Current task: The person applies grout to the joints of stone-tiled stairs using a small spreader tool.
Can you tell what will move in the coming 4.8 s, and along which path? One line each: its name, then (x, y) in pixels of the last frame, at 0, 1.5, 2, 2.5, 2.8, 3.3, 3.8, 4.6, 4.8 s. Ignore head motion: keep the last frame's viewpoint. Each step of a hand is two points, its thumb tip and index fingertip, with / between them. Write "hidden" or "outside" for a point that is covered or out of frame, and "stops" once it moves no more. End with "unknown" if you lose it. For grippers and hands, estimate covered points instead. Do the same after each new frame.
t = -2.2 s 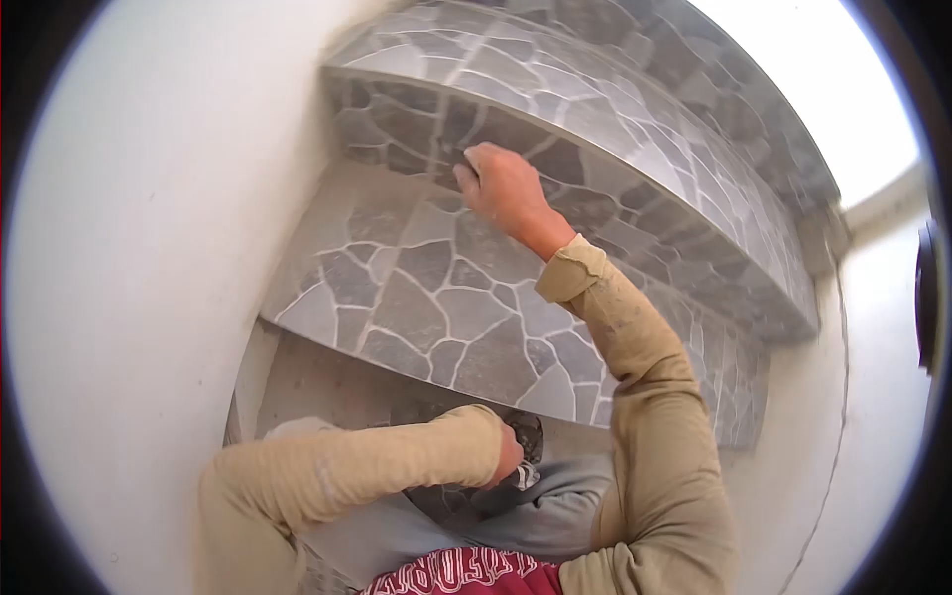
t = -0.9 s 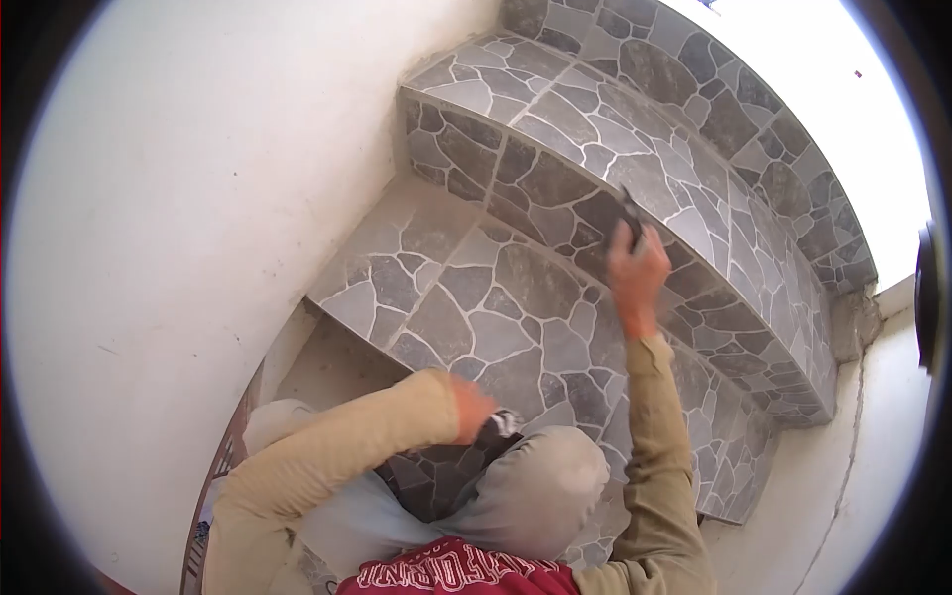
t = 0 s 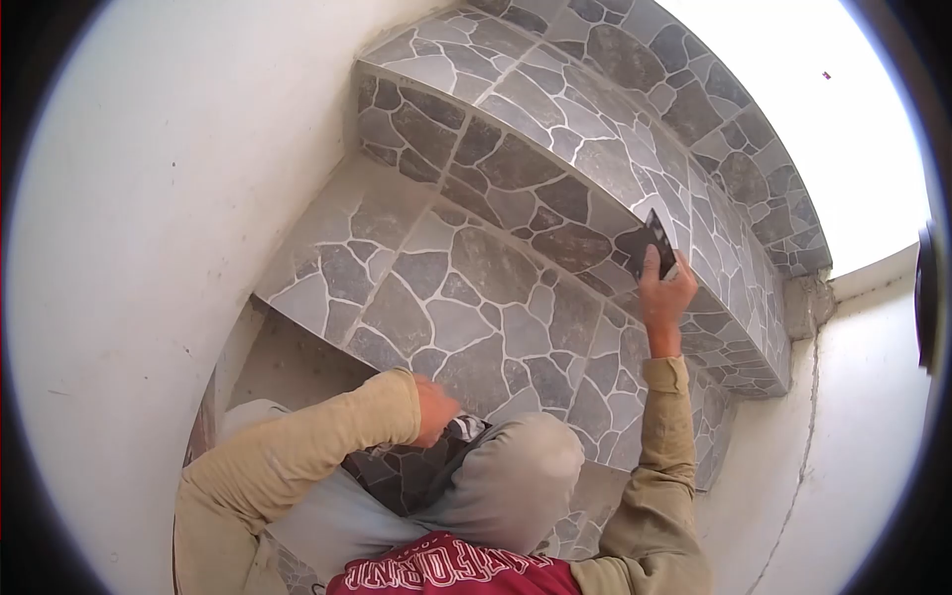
metal spreader with wooden handle: (652, 247) (623, 265) (628, 260) (639, 267) (621, 249) (572, 222) (565, 226) (619, 259) (624, 235)
left hand: (432, 430)/(434, 419) (438, 432)/(448, 416) (441, 429)/(450, 413) (443, 430)/(453, 414) (445, 432)/(447, 415) (435, 435)/(439, 416) (431, 437)/(435, 418) (431, 424)/(434, 408) (436, 424)/(443, 406)
right hand: (646, 242)/(649, 244) (637, 268)/(631, 265) (638, 266)/(634, 264) (646, 274)/(642, 270) (634, 258)/(629, 253) (584, 222)/(566, 232) (576, 225)/(550, 235) (621, 256)/(625, 250) (626, 233)/(633, 225)

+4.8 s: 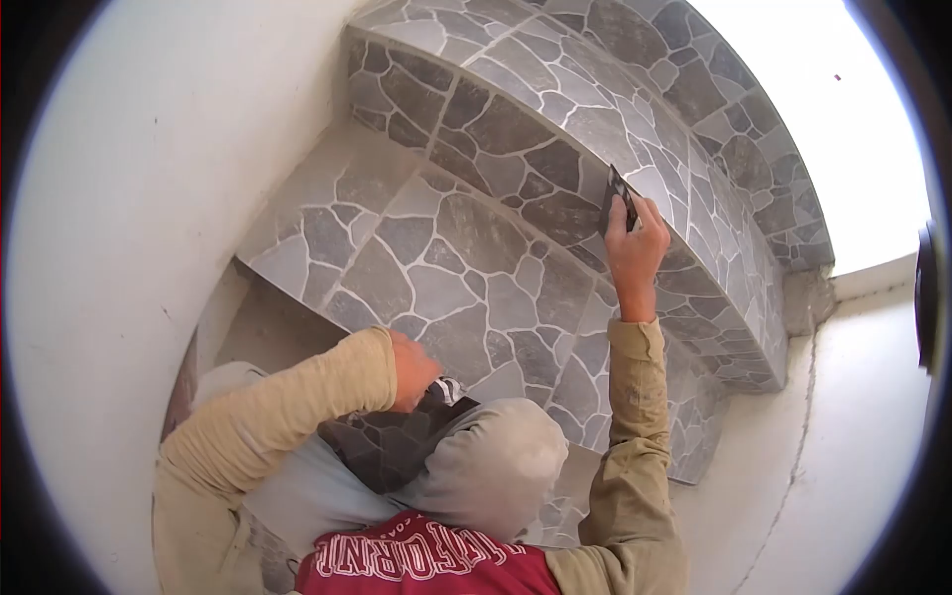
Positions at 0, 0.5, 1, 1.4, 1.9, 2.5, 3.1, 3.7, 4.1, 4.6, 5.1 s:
metal spreader with wooden handle: (617, 201) (605, 180) (572, 156) (549, 145) (532, 179) (535, 166) (545, 162) (544, 162) (564, 181) (560, 171) (536, 153)
black-and-white zebra-striped cloth: (443, 394) (461, 403) (464, 412) (490, 352) (446, 308) stops
left hand: (410, 392)/(419, 374) (407, 405)/(416, 389) (399, 416)/(403, 400) (425, 357)/(443, 332) (506, 216)/(491, 201) (522, 135)/(520, 143) (527, 126)/(525, 137) (530, 131)/(529, 141) (545, 149)/(541, 159) (544, 139)/(541, 151) (511, 118)/(515, 130)
right hand: (619, 199)/(627, 191) (603, 178)/(604, 169) (586, 162)/(587, 156) (547, 143)/(555, 139) (552, 192)/(555, 185) (557, 168)/(557, 164) (565, 164)/(563, 163) (570, 169)/(565, 168) (589, 182)/(586, 182) (586, 178)/(580, 176) (561, 153)/(555, 153)

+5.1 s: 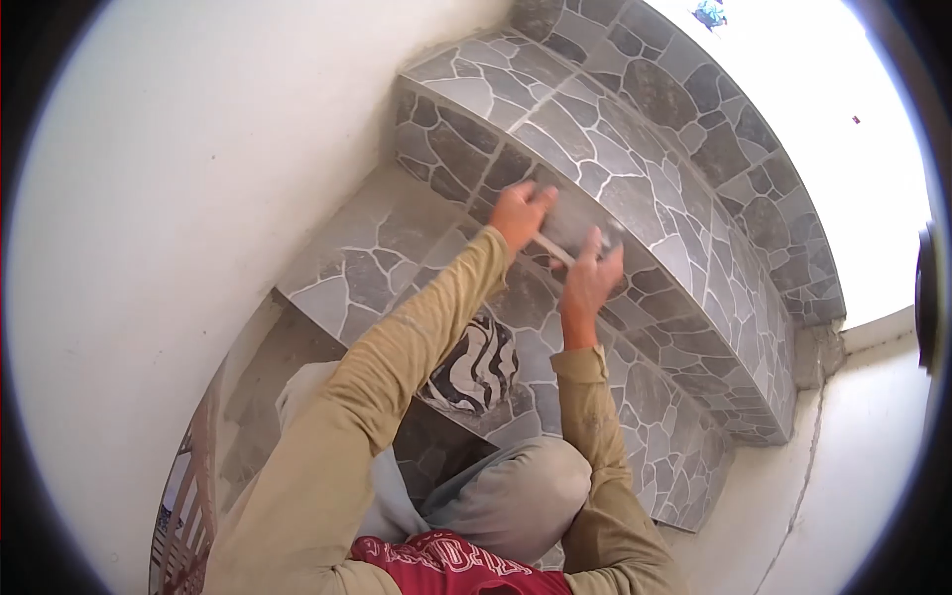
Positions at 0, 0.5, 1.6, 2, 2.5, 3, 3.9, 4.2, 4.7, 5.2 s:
metal spreader with wooden handle: (571, 223) (513, 171) (435, 110) (406, 103) (404, 147) (399, 120) (393, 100) (362, 98) (415, 104) (493, 99)
left hand: (550, 187)/(552, 198) (489, 265)/(491, 260) (463, 419)/(477, 409) (476, 409)/(492, 401) (462, 413)/(479, 408) (476, 416)/(489, 413) (438, 417)/(451, 411) (450, 433)/(469, 425) (467, 408)/(487, 395) (451, 142)/(474, 137)
right hand: (594, 227)/(588, 225) (508, 165)/(513, 169) (426, 117)/(438, 116) (404, 112)/(413, 111) (402, 127)/(418, 133) (388, 135)/(402, 129) (383, 119)/(392, 110) (362, 124)/(375, 111) (413, 102)/(419, 101) (501, 100)/(497, 107)

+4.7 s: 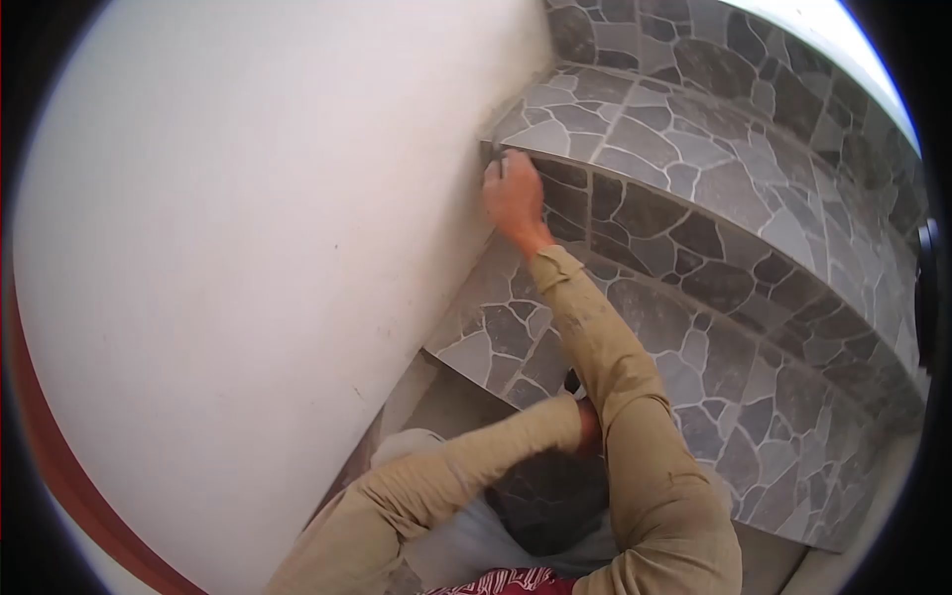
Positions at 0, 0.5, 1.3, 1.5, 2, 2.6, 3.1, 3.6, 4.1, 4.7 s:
metal spreader with wooden handle: (498, 164) (556, 138) (538, 186) (543, 199) (529, 191) (524, 191) (519, 180) stops
left hand: (606, 439)/(627, 425) (533, 190)/(555, 178) (522, 175)/(530, 178) (525, 187)/(532, 196) (514, 179)/(520, 185) (507, 177)/(509, 180) (501, 170)/(506, 174) stops
right hand: (496, 163)/(501, 160) (561, 137)/(564, 145) (552, 199)/(557, 204) (554, 206)/(558, 209) (543, 203)/(547, 208) (537, 198)/(539, 203) (535, 196)/(537, 199) (533, 199)/(535, 197) (531, 199)/(534, 193) (539, 194)/(543, 190)

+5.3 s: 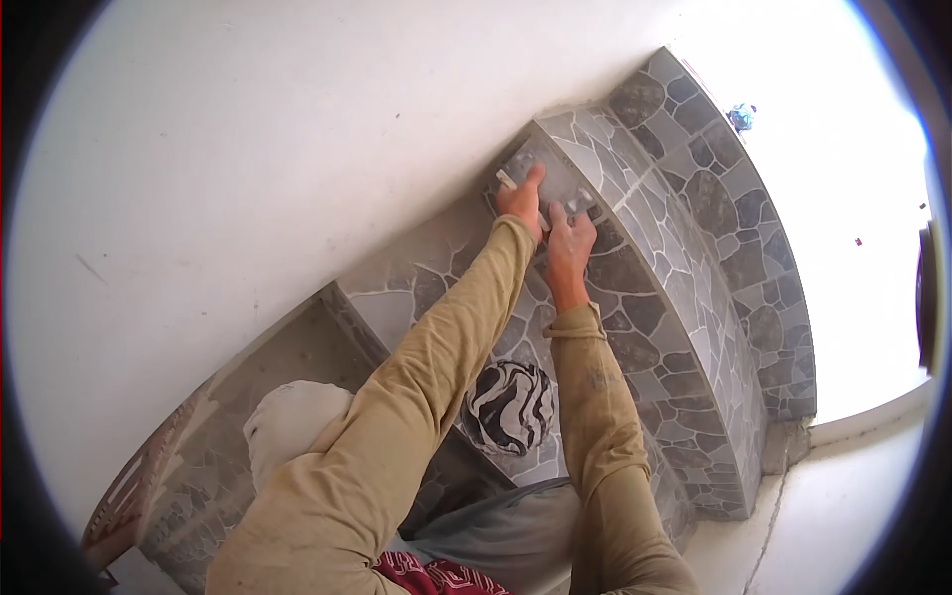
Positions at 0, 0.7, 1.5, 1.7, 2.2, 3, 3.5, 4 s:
metal spreader with wooden handle: (544, 183) (556, 181) (554, 197) (559, 189) (546, 185) (548, 185) (554, 190) (560, 195)
left hand: (536, 164)/(527, 165) (543, 165)/(541, 170) (544, 174)/(542, 178) (545, 165)/(542, 171) (537, 162)/(526, 164) (535, 156)/(523, 156) (550, 166)/(533, 170) (550, 169)/(533, 172)
right hand: (556, 203)/(555, 208) (567, 205)/(567, 216) (569, 210)/(572, 227) (571, 210)/(571, 221) (556, 204)/(554, 205) (560, 203)/(557, 208) (564, 216)/(560, 224) (572, 213)/(567, 218)

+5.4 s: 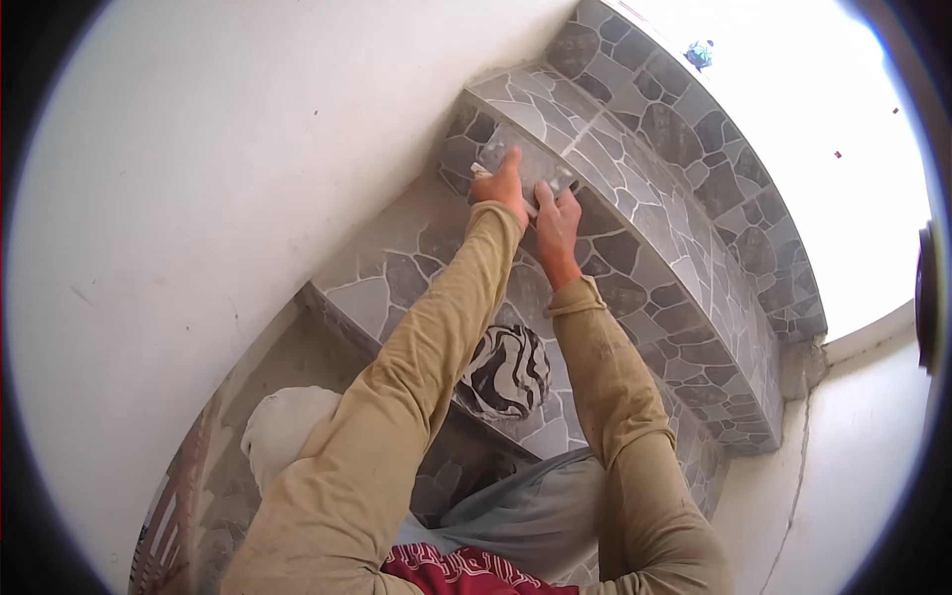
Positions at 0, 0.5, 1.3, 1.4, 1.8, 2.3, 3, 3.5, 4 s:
metal spreader with wooden handle: (525, 171) (533, 180) (543, 184) (547, 190) (539, 175) (539, 177) (544, 178) (522, 152) (512, 153)
left hand: (515, 155)/(504, 162) (522, 161)/(511, 170) (529, 164)/(525, 173) (531, 170)/(525, 176) (521, 157)/(525, 163) (524, 155)/(527, 166) (525, 162)/(525, 168) (499, 134)/(513, 137) (489, 130)/(493, 140)
right hand: (541, 188)/(536, 191) (555, 194)/(548, 198) (563, 193)/(559, 205) (566, 195)/(564, 206) (559, 187)/(559, 200) (562, 187)/(562, 190) (563, 184)/(566, 184) (541, 166)/(545, 168) (521, 157)/(523, 158)

